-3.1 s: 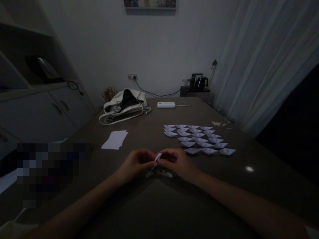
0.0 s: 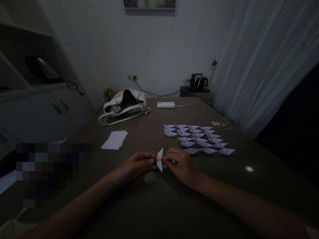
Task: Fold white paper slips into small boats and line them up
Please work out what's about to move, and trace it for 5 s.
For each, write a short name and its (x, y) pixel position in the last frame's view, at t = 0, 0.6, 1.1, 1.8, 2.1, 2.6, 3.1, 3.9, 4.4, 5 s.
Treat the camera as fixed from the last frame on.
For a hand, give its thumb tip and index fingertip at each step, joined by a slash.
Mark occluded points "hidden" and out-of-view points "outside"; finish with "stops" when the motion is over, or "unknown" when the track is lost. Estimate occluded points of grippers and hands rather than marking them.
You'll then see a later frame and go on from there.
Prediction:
right hand: (162, 159)/(161, 164) (161, 160)/(159, 160) (161, 162)/(159, 162) (160, 160)/(160, 163) (160, 160)/(160, 163) (161, 159)/(159, 159) (159, 161)/(160, 152) stops

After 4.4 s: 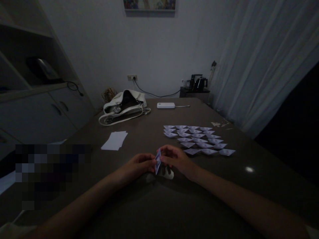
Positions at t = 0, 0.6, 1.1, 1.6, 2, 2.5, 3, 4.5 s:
right hand: (159, 159)/(158, 153) (159, 158)/(159, 154) (160, 157)/(159, 155) (160, 156)/(160, 157) (160, 157)/(160, 157) (159, 162)/(164, 160) (161, 160)/(159, 159) (159, 162)/(159, 165)

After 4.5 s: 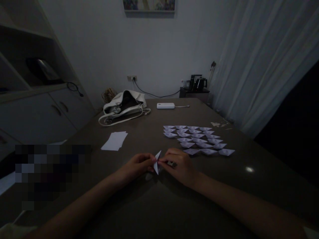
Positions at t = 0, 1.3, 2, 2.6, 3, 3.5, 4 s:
white paper boat: (157, 163) (159, 154) (158, 153) (161, 148) (169, 137) (171, 139) (171, 139)
left hand: (157, 159)/(156, 165) (151, 159)/(154, 159) (149, 156)/(150, 155) (153, 150)/(154, 150) (162, 137)/(163, 137) (164, 139)/(165, 139) (166, 139)/(165, 139)
right hand: (159, 162)/(159, 165) (168, 151)/(169, 154) (168, 151)/(168, 154) (157, 184)/(151, 182) stops

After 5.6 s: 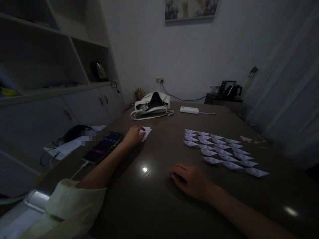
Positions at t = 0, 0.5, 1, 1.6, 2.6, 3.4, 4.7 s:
white paper slip: (145, 133) (142, 133) (142, 133) (143, 132) (141, 130) (163, 159) (173, 158)
left hand: (145, 133)/(145, 131) (144, 140)/(141, 135) (143, 137)/(142, 133) (142, 134)/(142, 135) (139, 128)/(142, 127) (167, 152)/(167, 152) (166, 159)/(167, 152)
right hand: (174, 176)/(169, 175) (173, 176)/(168, 175) (173, 176)/(168, 176) (173, 176)/(169, 176) (173, 176)/(168, 175) (177, 168)/(173, 160) (181, 159)/(182, 157)

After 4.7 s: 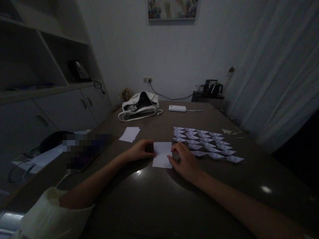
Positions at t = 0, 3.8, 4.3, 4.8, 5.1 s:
white paper slip: (162, 155) (160, 164) stops
right hand: (170, 155)/(171, 153) (174, 161)/(169, 161) stops

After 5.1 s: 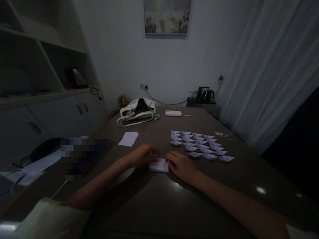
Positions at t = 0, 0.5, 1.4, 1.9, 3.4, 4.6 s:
left hand: (159, 160)/(161, 158) (158, 164)/(159, 161) (157, 160)/(159, 160) (157, 160)/(159, 161) (158, 166)/(162, 166) (165, 161)/(168, 157)

